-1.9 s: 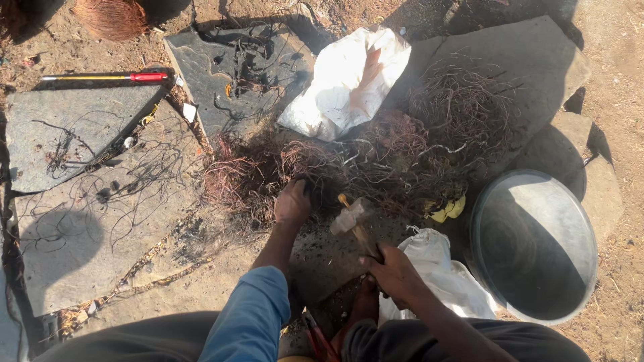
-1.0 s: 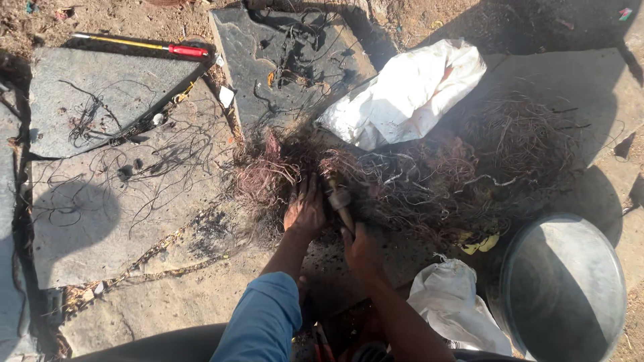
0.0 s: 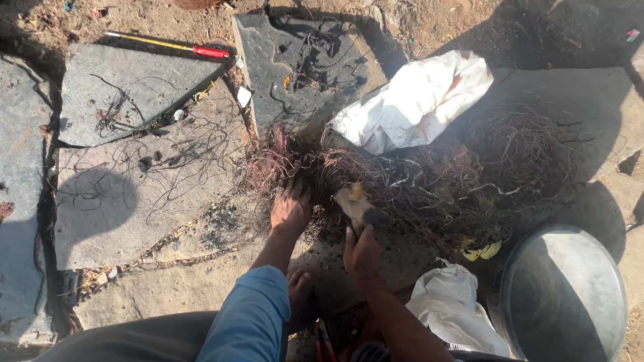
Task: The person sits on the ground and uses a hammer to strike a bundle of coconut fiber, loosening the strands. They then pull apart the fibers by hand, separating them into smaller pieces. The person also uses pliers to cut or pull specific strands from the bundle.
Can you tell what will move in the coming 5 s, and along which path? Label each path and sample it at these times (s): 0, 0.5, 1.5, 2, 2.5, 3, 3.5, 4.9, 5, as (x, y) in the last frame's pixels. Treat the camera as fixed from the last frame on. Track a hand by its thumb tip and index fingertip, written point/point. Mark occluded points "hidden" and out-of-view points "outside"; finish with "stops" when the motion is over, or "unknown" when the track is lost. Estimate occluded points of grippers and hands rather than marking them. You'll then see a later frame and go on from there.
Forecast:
wooden-handled hammer: (356, 211) (346, 203) (339, 208) (342, 200) (372, 199) (373, 205) (375, 215) (388, 227) (394, 225)
right hand: (350, 227)/(360, 222) (342, 224)/(351, 219) (339, 225)/(348, 225) (339, 220)/(349, 222) (371, 219)/(381, 221) (367, 225)/(374, 236) (367, 231)/(382, 223) (378, 246)/(387, 249) (382, 244)/(389, 247)

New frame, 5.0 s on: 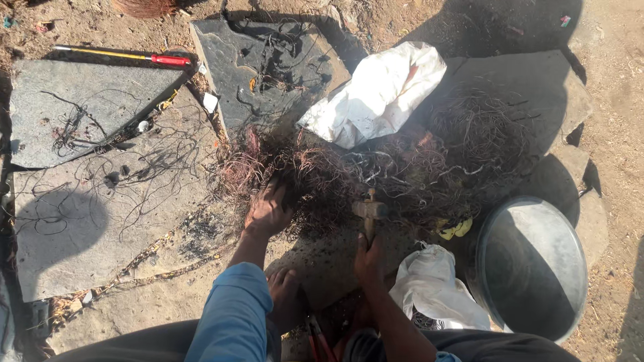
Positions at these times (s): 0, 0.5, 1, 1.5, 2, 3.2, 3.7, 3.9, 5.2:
wooden-handled hammer: (369, 218) (366, 203) (344, 203) (322, 197) (320, 213) (310, 207) (289, 208) (284, 211) (322, 236)
tangled reddish-brown bundle of wiry strands: (274, 173) (272, 172) (276, 173) (268, 180) (268, 178) (260, 170) (263, 163) (264, 162) (256, 173)
left hand: (288, 208)/(280, 187) (290, 212)/(285, 189) (286, 210)/(282, 188) (285, 224)/(280, 205) (283, 214)/(279, 195) (263, 193)/(255, 173) (244, 178)/(245, 169) (237, 176)/(242, 166) (207, 195)/(208, 192)
right hand: (361, 238)/(367, 240) (355, 219)/(362, 219) (339, 221)/(347, 229) (322, 214)/(328, 222) (323, 234)/(334, 237) (312, 229)/(320, 233) (289, 229)/(300, 229) (281, 228)/(291, 221) (275, 235)/(277, 224)

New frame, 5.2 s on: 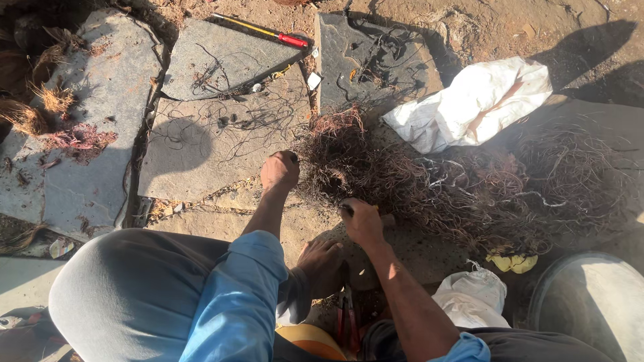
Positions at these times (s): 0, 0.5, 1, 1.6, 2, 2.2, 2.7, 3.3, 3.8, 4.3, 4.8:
tangled reddish-brown bundle of wiry strands: (340, 154) (339, 151) (341, 152) (337, 152) (325, 154) (323, 154) (325, 155) (326, 152) stops
left hand: (295, 160)/(296, 159) (298, 163)/(297, 158) (297, 171)/(295, 165) (296, 170)/(295, 163) (299, 170)/(297, 162) (302, 166)/(301, 159) (335, 173)/(327, 156) (340, 189)/(324, 171) (339, 188)/(324, 171) (344, 191)/(330, 183) (342, 195)/(326, 180)
right hand: (340, 210)/(343, 202) (340, 197)/(344, 195) (359, 191)/(358, 188) (343, 206)/(343, 207) (379, 174)/(373, 172) (385, 169)/(380, 172) (398, 161)/(393, 159) (400, 145)/(398, 135) (386, 163)/(393, 143) (389, 162)/(398, 144) (388, 164)/(388, 160)

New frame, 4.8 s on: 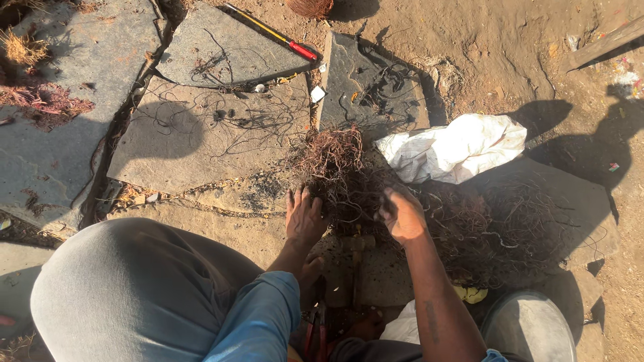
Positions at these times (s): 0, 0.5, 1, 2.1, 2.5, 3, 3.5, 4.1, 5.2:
long pale wiry strand: hidden (372, 193) (410, 214) (400, 187) (396, 186) (391, 184) (383, 184) hidden hidden
left hand: (332, 215)/(318, 199) (319, 207)/(315, 198) (317, 206)/(316, 199) (376, 182)/(377, 182) (371, 177)/(371, 182) (375, 180)/(371, 183) (365, 186)/(370, 173) (335, 146)/(315, 126) (325, 146)/(341, 131)
right hand: (384, 193)/(384, 189) (422, 196)/(418, 199) (476, 190)/(478, 191) (431, 197)/(431, 186) (419, 199)/(418, 190) (412, 197)/(405, 190) (404, 180)/(399, 174) (237, 206)/(240, 199) (229, 222)/(233, 220)

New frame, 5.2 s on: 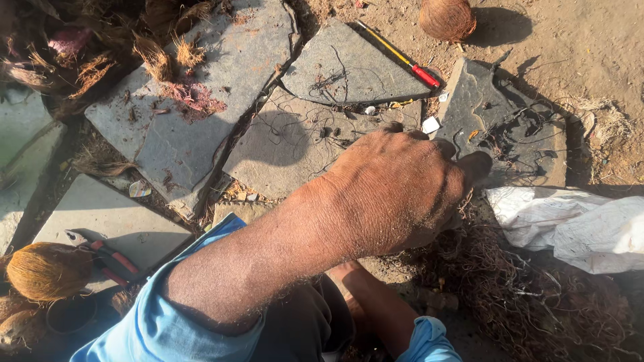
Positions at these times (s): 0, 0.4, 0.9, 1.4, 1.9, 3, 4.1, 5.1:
tangled reddish-brown bundle of wiry strands: (426, 220) (426, 220) (426, 220) (426, 220) (426, 220) (426, 220) (431, 213) (457, 249)
long pale wiry strand: hidden hidden hidden hidden hidden (434, 224) (457, 261) (544, 296)
left hand: (413, 205)/(438, 189) (418, 190)/(426, 184) (408, 187)/(429, 179) (410, 189)/(423, 180) (413, 184)/(426, 174) (422, 224)/(433, 224) (446, 224)/(449, 221) (492, 192)/(490, 199)
right hand: (316, 228)/(320, 226) (324, 212)/(328, 212) (326, 209)/(331, 211) (320, 213)/(324, 217) (309, 219)/(315, 224) (442, 238)/(444, 230) (514, 261)/(522, 243) (601, 340)/(598, 325)

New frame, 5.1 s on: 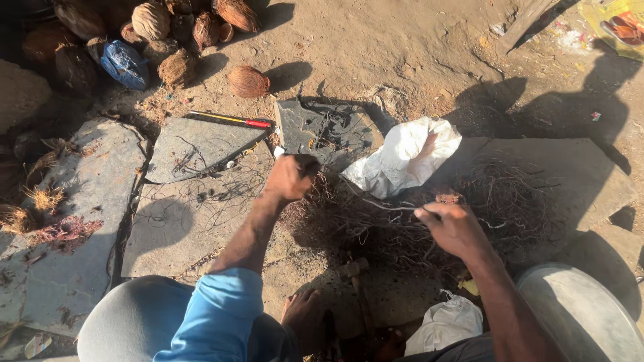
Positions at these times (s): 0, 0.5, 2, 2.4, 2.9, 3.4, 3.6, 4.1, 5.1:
tangled reddish-brown bundle of wiry strands: (317, 208) (303, 199) stops
long pale wiry strand: (378, 204) (382, 199) (361, 208) (360, 195) (370, 193) (372, 191) (375, 196) (372, 212) (424, 197)
left hand: (314, 163)/(320, 168) (390, 178)/(392, 175) (350, 219)/(347, 217) (343, 205)/(341, 203) (345, 208)/(348, 204) (335, 206)/(326, 191) (345, 215)/(352, 200) (337, 225)/(326, 207) (362, 214)/(354, 188)
right hand: (413, 207)/(412, 202) (369, 206)/(369, 193) (373, 187)/(371, 182) (375, 191)/(375, 187) (400, 174)/(401, 172) (416, 164)/(419, 161) (405, 167)/(404, 162) (421, 161)/(419, 166) (473, 165)/(459, 163)

